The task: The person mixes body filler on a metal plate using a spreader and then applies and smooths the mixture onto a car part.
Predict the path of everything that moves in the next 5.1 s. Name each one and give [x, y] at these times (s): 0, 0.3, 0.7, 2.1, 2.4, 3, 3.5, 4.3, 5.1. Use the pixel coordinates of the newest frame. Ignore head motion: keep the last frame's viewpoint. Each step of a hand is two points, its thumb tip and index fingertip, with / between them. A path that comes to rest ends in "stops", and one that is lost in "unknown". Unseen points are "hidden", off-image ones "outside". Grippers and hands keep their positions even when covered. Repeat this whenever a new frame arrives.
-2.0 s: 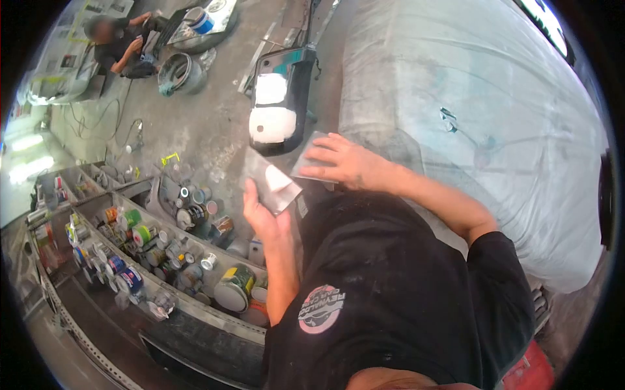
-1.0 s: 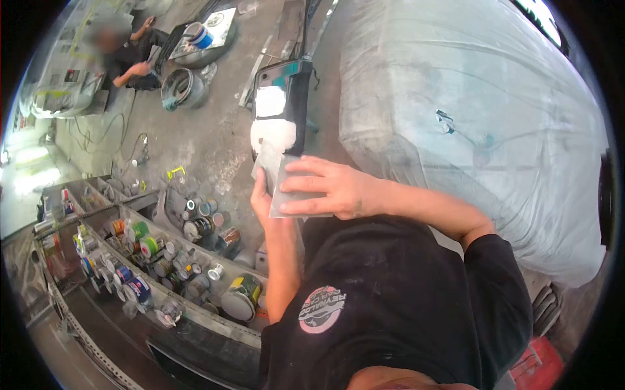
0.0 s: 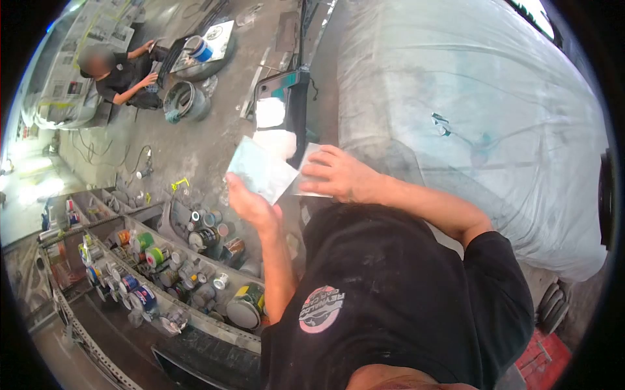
metal mixing plate: [262, 171] [273, 164] [267, 168] [221, 187] [222, 195] [250, 190] [263, 176] stops
flat metal filler spreader: [316, 171] [297, 182] [326, 153] [250, 177] [237, 189] [275, 132] [260, 128] [281, 130] [260, 138]
left hand: [226, 171]/[242, 156] [248, 165]/[261, 153] [237, 166]/[252, 151] [202, 181]/[210, 167] [209, 185]/[218, 173] [236, 190]/[240, 185] [251, 175]/[252, 170] stops
right hand: [328, 186]/[303, 183] [329, 191]/[295, 189] [341, 167]/[312, 154] [269, 188]/[237, 190] [253, 206]/[229, 205] [287, 136]/[268, 137] [270, 130]/[254, 134] [292, 133]/[274, 134] [272, 139]/[254, 142]

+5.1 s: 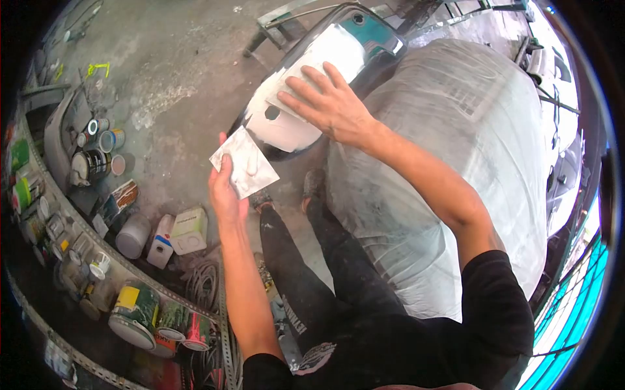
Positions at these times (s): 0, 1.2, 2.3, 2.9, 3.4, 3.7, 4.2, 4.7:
metal mixing plate: [244, 163] [247, 163] [246, 163] [249, 162] [254, 184] [257, 201] [224, 182] [244, 175]
flat metal filler spreader: [298, 91] [337, 122] [317, 68] [349, 104] [324, 178] [305, 201] [283, 148] [275, 127]
left hand: [226, 151]/[227, 133] [232, 151]/[227, 135] [230, 151]/[226, 134] [232, 151]/[227, 134] [230, 186]/[233, 170] [235, 206]/[241, 187] [196, 182]/[206, 164] [219, 170]/[225, 147]
right hand: [314, 109]/[281, 91] [342, 140]/[325, 128] [333, 85]/[305, 67] [354, 122]/[340, 106] [338, 202]/[311, 193] [320, 225]/[290, 215] [299, 167]/[268, 147] [300, 145]/[255, 136]

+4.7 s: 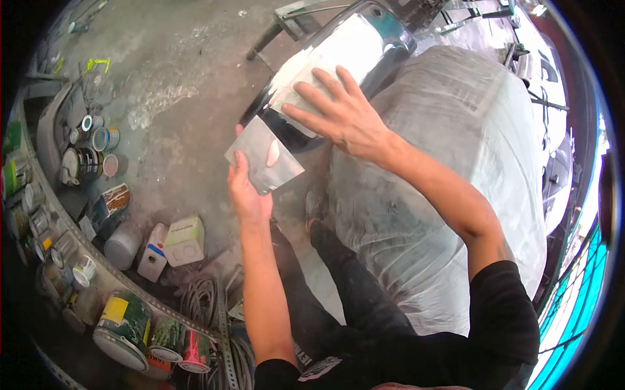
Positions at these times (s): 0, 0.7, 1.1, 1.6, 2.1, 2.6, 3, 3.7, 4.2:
flat metal filler spreader: [306, 100] [304, 93] [305, 99] [304, 99] [299, 100] [296, 101] [304, 105] [330, 127] [347, 147]
right hand: [328, 124]/[285, 105] [324, 115]/[286, 99] [329, 108]/[291, 91] [326, 118]/[288, 104] [318, 118]/[279, 105] [315, 118]/[276, 107] [320, 127]/[285, 114] [328, 146]/[313, 136] [351, 164]/[332, 155]

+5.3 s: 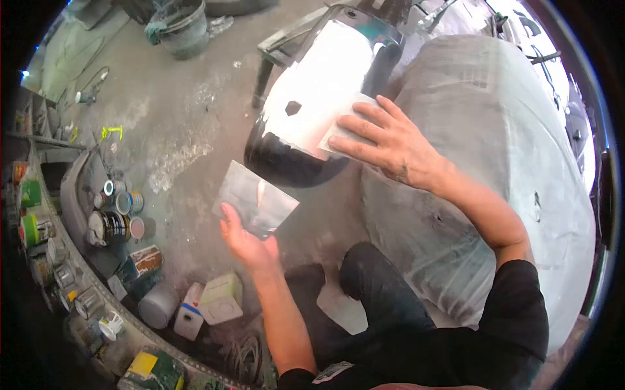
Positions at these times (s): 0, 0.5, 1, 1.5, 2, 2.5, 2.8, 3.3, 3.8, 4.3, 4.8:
metal mixing plate: [255, 201] [272, 200] [272, 198] [268, 196] [265, 195] [289, 208] [287, 210] [273, 196] [282, 202] stops
flat metal filler spreader: [353, 130] [303, 127] [298, 134] [332, 150] [362, 161] [338, 203] [342, 216] [363, 145] [333, 115] [346, 130] [365, 152]
left hand: [221, 201]/[230, 185] [246, 203]/[246, 171] [248, 201]/[247, 171] [244, 199]/[244, 169] [240, 196]/[248, 174] [267, 222]/[273, 192] [257, 227]/[263, 206] [251, 202]/[250, 182] [264, 203]/[256, 174] stops
right hand: [374, 149]/[337, 138] [319, 139]/[282, 142] [307, 146]/[276, 150] [336, 166]/[309, 171] [362, 173]/[343, 175] [342, 215]/[320, 217] [339, 235]/[323, 231] [366, 156]/[344, 153] [342, 122]/[313, 123] [351, 143]/[330, 139] [358, 165]/[353, 159]

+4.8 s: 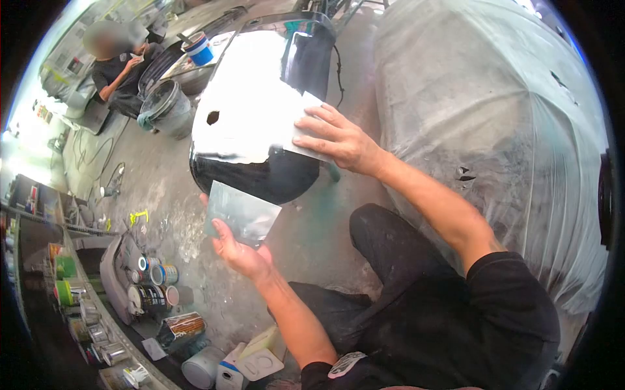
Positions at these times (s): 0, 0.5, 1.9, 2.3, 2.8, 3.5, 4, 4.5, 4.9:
metal mixing plate: [241, 214] [237, 215] [240, 215] [239, 216] [236, 216] [238, 214] [239, 216] [241, 217] [260, 215]
flat metal filler spreader: [311, 127] [273, 78] [302, 96] [330, 110] [234, 70] [260, 81] [300, 88] [325, 105] [331, 194]
left hand: [213, 215]/[210, 192] [213, 217]/[205, 195] [213, 216]/[210, 193] [213, 217]/[211, 193] [212, 219]/[205, 195] [211, 217]/[207, 194] [212, 217]/[208, 195] [214, 217]/[210, 194] [230, 225]/[237, 204]
right hand: [317, 148]/[297, 138] [288, 86]/[256, 84] [315, 113]/[288, 103] [342, 122]/[321, 115] [250, 75]/[216, 83] [278, 83]/[247, 87] [314, 99]/[290, 92] [328, 119]/[315, 107] [356, 205]/[320, 199]

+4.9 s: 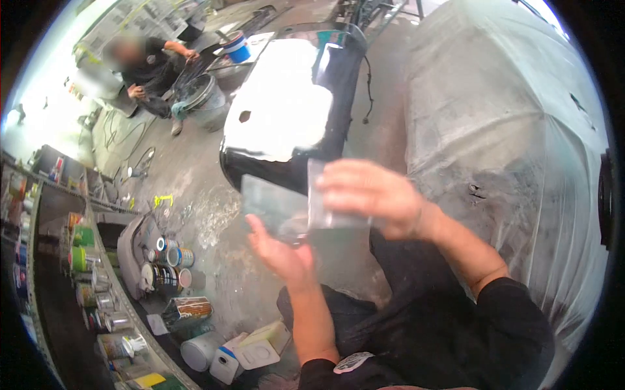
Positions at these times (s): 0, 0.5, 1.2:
metal mixing plate: [276, 209] [256, 212] [266, 207]
flat metal filler spreader: [337, 195] [301, 124] [249, 120]
left hand: [248, 214]/[258, 197] [222, 219]/[234, 198] [235, 211]/[245, 193]
right hand: [360, 208]/[326, 198] [312, 135]/[283, 129] [265, 122]/[239, 132]

